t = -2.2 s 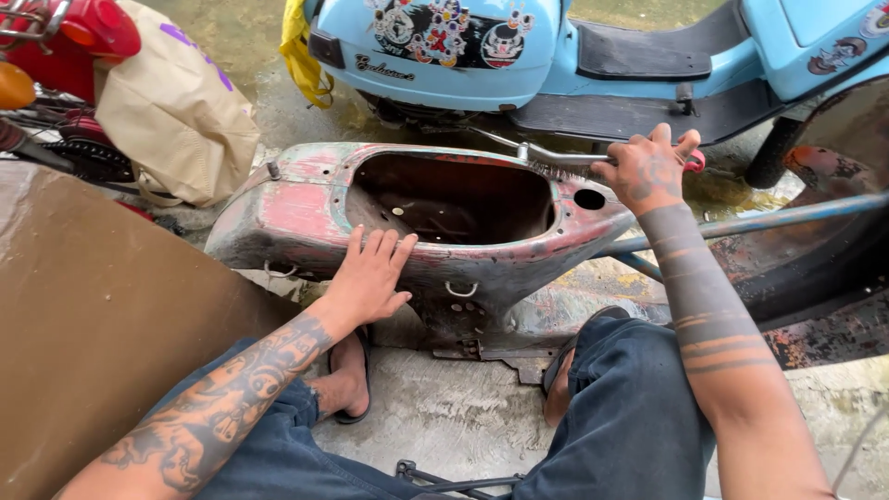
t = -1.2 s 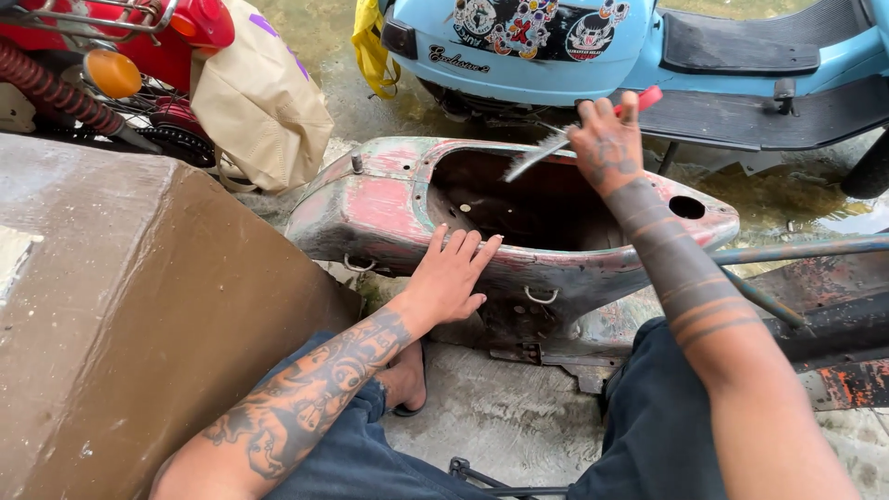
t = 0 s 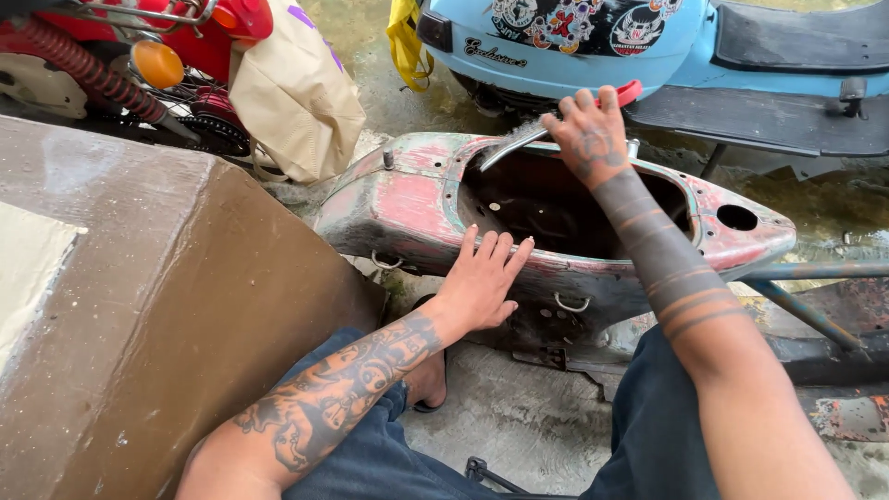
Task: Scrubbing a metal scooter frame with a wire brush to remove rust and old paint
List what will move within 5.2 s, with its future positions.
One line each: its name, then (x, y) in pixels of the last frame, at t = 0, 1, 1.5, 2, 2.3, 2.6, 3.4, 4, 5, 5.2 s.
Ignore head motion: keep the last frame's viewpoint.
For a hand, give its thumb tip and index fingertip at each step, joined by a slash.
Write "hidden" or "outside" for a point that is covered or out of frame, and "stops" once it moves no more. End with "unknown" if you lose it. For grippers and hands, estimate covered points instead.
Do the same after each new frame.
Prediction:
wire brush with red handle: (558, 124) (815, 287) (598, 392) (747, 307) (598, 378) (721, 319) (688, 340) (692, 334) (705, 300) (709, 306)
left hand: (516, 306)/(529, 237) (501, 276)/(484, 250) (506, 276)/(478, 243) stops
right hand: (570, 125)/(557, 125) (822, 304)/(811, 280) (595, 403)/(588, 396) (751, 304)/(740, 309) (594, 381)/(585, 389) (717, 317)/(704, 324) (682, 340)/(668, 349) (690, 333)/(681, 341) (699, 306)/(703, 311) (707, 321)/(713, 318)

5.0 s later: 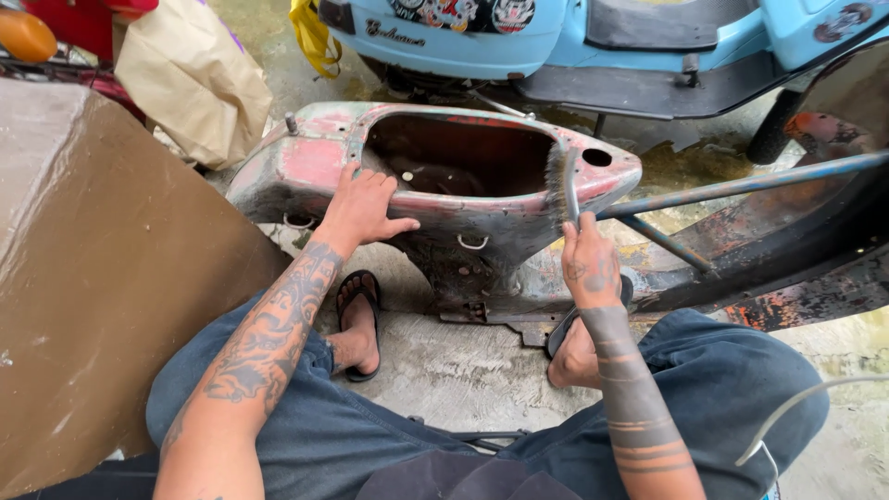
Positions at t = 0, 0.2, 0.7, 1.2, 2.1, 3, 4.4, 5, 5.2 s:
wire brush with red handle: (574, 219) (579, 226) (640, 175) (630, 166) (607, 162) (597, 187) (519, 303) (518, 301) (516, 244)
right hand: (569, 224)/(574, 230) (578, 238)/(585, 237) (640, 176)/(636, 178) (622, 179)/(620, 171) (601, 173)/(600, 164) (594, 196)/(594, 196) (516, 309)/(520, 309) (516, 305)/(520, 308) (508, 250)/(514, 254)

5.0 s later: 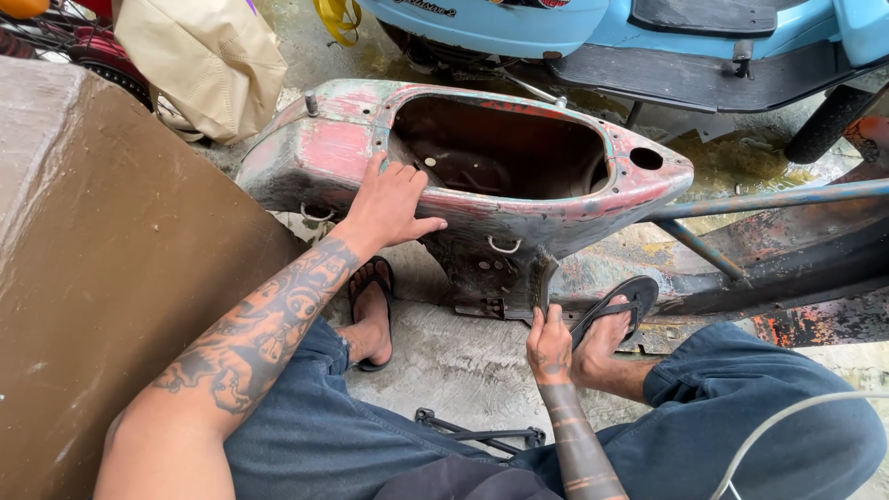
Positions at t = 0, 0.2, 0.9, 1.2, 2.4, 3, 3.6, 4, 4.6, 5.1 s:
wire brush with red handle: (543, 307) (548, 250) (548, 244) (544, 304) (550, 289) (582, 265) (577, 271) (564, 292) (533, 292) (512, 303)
right hand: (540, 312)/(544, 314) (539, 257)/(545, 260) (542, 247)/(548, 253) (539, 306)/(545, 309) (544, 293)/(551, 297) (578, 271)/(589, 282) (567, 269)/(581, 281) (557, 294)/(560, 299) (529, 306)/(536, 307) (511, 313)/(517, 313)

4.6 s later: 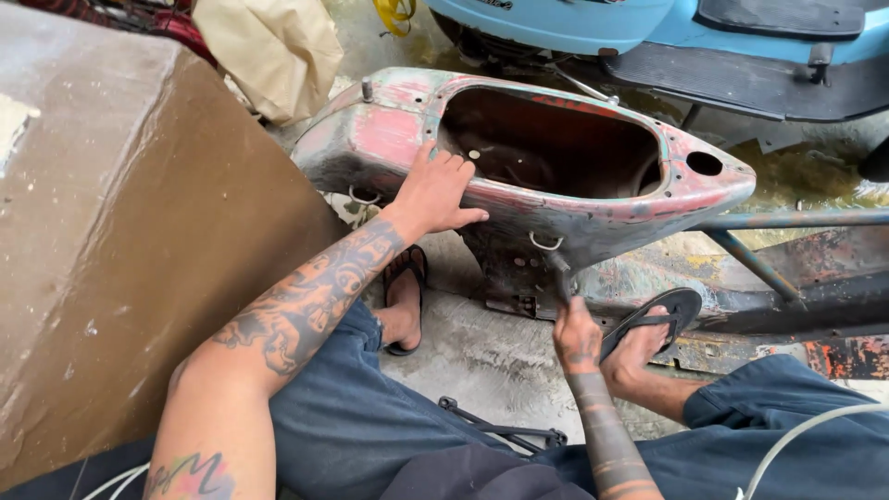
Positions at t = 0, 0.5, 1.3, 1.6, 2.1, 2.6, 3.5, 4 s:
wire brush with red handle: (567, 293) (545, 303) (504, 321) (527, 317) (517, 324) (522, 308) (513, 300) (521, 273)
right hand: (562, 307)/(569, 309) (543, 312)/(548, 314) (506, 335)/(501, 332) (531, 324)/(528, 307) (520, 335)/(523, 341) (523, 325)/(528, 324) (519, 314)/(516, 307) (521, 284)/(529, 286)

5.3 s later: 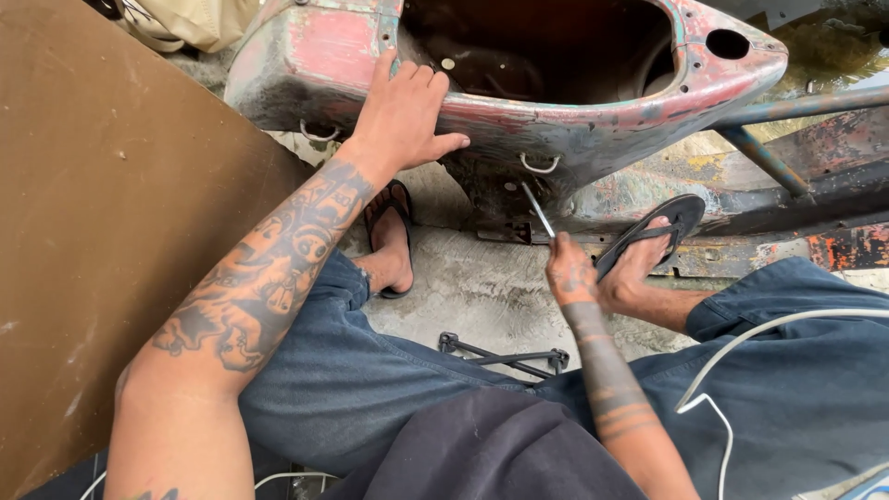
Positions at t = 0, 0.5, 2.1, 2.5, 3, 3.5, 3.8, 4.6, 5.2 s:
wire brush with red handle: (550, 232) (539, 231) (485, 284) (550, 304) (707, 272) (592, 287) (609, 283) (701, 267) (574, 283)
left hand: (470, 140)/(438, 85) (470, 140)/(437, 86) (460, 138)/(434, 85) (463, 138)/(442, 70) (458, 140)/(435, 71) (455, 141)/(421, 88) (453, 142)/(415, 95) stops
right hand: (548, 241)/(552, 251) (535, 246)/(537, 250) (484, 288)/(479, 285) (547, 307)/(548, 308) (700, 284)/(704, 275) (602, 300)/(590, 284) (624, 296)/(610, 284) (697, 275)/(696, 266) (578, 288)/(569, 286)

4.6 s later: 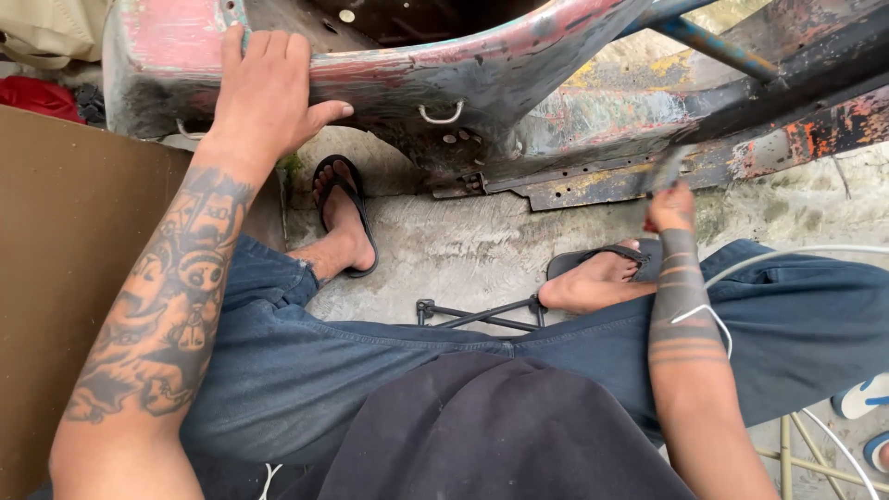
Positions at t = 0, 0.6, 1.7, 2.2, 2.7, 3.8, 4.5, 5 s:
wire brush with red handle: (665, 185) (533, 228) (542, 209) (462, 210) (466, 201) (434, 191) (469, 237) (477, 203)
right hand: (661, 195)/(661, 185) (537, 233)/(529, 232) (544, 210)/(549, 206) (478, 241)/(462, 212) (491, 225)/(461, 196) (448, 196)/(425, 185) (472, 238)/(473, 240) (487, 223)/(471, 185)

